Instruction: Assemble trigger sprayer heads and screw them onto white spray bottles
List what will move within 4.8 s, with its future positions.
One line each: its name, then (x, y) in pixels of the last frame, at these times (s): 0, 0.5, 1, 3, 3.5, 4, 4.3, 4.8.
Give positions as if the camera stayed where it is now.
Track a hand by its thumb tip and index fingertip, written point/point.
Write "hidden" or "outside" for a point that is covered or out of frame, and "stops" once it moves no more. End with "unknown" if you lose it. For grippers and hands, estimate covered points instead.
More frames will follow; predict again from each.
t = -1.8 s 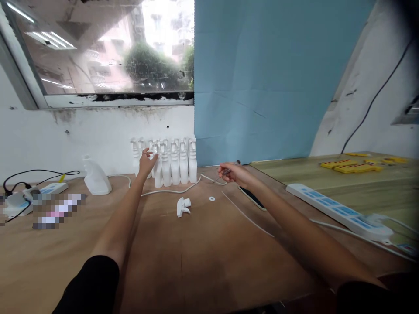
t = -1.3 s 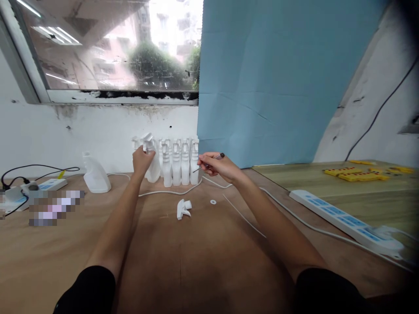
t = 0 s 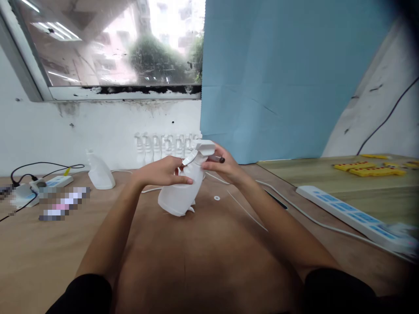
thin screwdriver with dark cap: (215, 159) (233, 150) (230, 162) (274, 126) stops
white plastic bottle body: (181, 193) (195, 169) (166, 193) (92, 175) (96, 181) stops
white trigger sprayer head: (202, 149) (223, 128) (213, 144) (280, 97) (277, 98) stops
left hand: (193, 181)/(186, 176) (206, 175)/(198, 153) (167, 196)/(185, 180) (98, 171)/(78, 166) (93, 145)/(93, 148) unknown
right hand: (201, 165)/(198, 149) (211, 141)/(215, 140) (208, 163)/(197, 153) (283, 103)/(267, 108) (281, 104)/(262, 109) stops

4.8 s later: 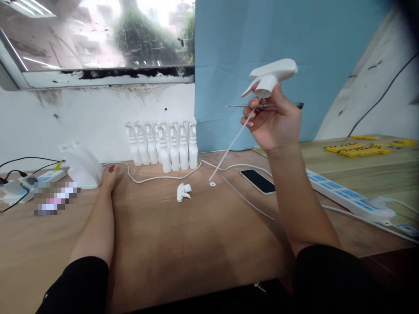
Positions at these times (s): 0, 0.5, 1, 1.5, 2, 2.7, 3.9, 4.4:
thin screwdriver with dark cap: (267, 106) (258, 113) (238, 124) (237, 126) (213, 143) (216, 150) hidden (207, 148)
white trigger sprayer head: (272, 74) (252, 87) (216, 123) (219, 123) (192, 146) (162, 131) (166, 146) (174, 151)
thin white dip tube: (231, 146) (231, 149) (228, 147) (227, 146) (219, 154) (208, 165) (233, 187) (233, 187)
right hand: (277, 79)/(257, 88) (255, 91)/(243, 102) (218, 124)/(222, 130) (220, 128)/(221, 129) (193, 152)/(197, 154) (206, 160)/(208, 161) unknown

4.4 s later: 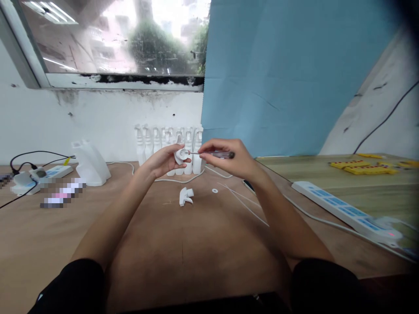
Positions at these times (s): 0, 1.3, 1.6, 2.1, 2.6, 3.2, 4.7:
thin screwdriver with dark cap: (215, 154) (208, 156) (205, 161) (206, 167) (213, 179) stops
white trigger sprayer head: (181, 155) (177, 151) (178, 153) (175, 167) (165, 196) stops
white trigger sprayer head: (171, 133) (171, 133) (171, 133) (171, 133) (171, 133) (171, 133) (163, 129)
left hand: (185, 148)/(187, 150) (179, 145)/(174, 147) (183, 150)/(183, 153) (179, 177)/(175, 173) (172, 197)/(163, 196) (173, 173)/(173, 168) (162, 167)/(162, 160)
right hand: (202, 155)/(200, 156) (195, 154)/(196, 159) (193, 160)/(188, 158) (197, 173)/(193, 178) (209, 193)/(207, 190) stops

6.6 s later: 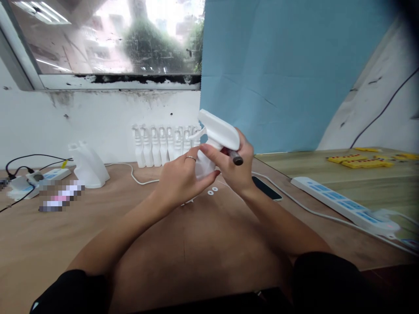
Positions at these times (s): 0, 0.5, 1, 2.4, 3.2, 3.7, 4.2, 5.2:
thin screwdriver with dark cap: (232, 155) (234, 149) (226, 150) (317, 116) (279, 118) (278, 118) (242, 136) (214, 162)
white plastic bottle body: (203, 165) (194, 163) (196, 163) (118, 167) (119, 167) (115, 167) stops
white trigger sprayer head: (218, 131) (206, 138) (208, 144) (311, 83) (260, 99) (258, 103) (227, 135) (190, 159)
thin white dip tube: hidden hidden hidden (234, 123) (245, 154) (256, 167) (238, 165) (248, 195)
left hand: (215, 172)/(201, 153) (203, 167)/(198, 154) (205, 169)/(200, 155) (121, 150)/(107, 151) (120, 151)/(107, 151) (112, 128)/(102, 124) (117, 121)/(111, 118) (190, 152)/(188, 146)
right hand: (201, 146)/(212, 134) (205, 155)/(208, 134) (200, 158)/(206, 133) (288, 101)/(283, 97) (254, 111)/(258, 115) (257, 106)/(257, 115) (227, 134)/(231, 142) (193, 163)/(194, 159)

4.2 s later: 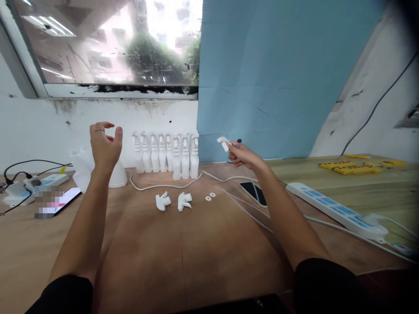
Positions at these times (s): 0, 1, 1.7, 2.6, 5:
thin screwdriver with dark cap: (238, 144) (211, 169) (211, 162) (208, 171) (214, 184)
white trigger sprayer head: (224, 143) (189, 166) (177, 165) (178, 170) hidden
thin white dip tube: (234, 171) (243, 199) stops
left hand: (120, 129)/(114, 126) (189, 159)/(187, 153) (183, 151)/(179, 162) (184, 156)/(179, 165) unknown
right hand: (223, 142)/(228, 149) (191, 170)/(192, 166) (197, 162)/(194, 163) (195, 173)/(195, 178) (211, 199)/(213, 198)

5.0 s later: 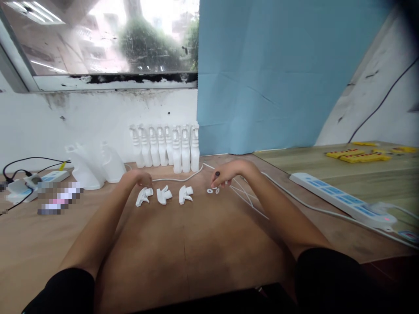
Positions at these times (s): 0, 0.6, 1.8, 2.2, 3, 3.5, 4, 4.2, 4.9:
thin screwdriver with dark cap: (215, 176) (227, 150) (250, 129) (257, 127) (246, 131) (227, 136) (237, 135) (239, 137) (230, 143)
white spray bottle with trigger head: (177, 152) (177, 152) (177, 152) (177, 152) (177, 152) (191, 146) (211, 146) (215, 142) (205, 141)
right hand: (213, 191)/(214, 190) (211, 144)/(200, 146) (235, 123)/(225, 126) (242, 119)/(232, 123) (232, 127)/(224, 128) (211, 135)/(210, 134) (211, 129)/(217, 130) (212, 128)/(217, 134) (206, 141)/(210, 129)

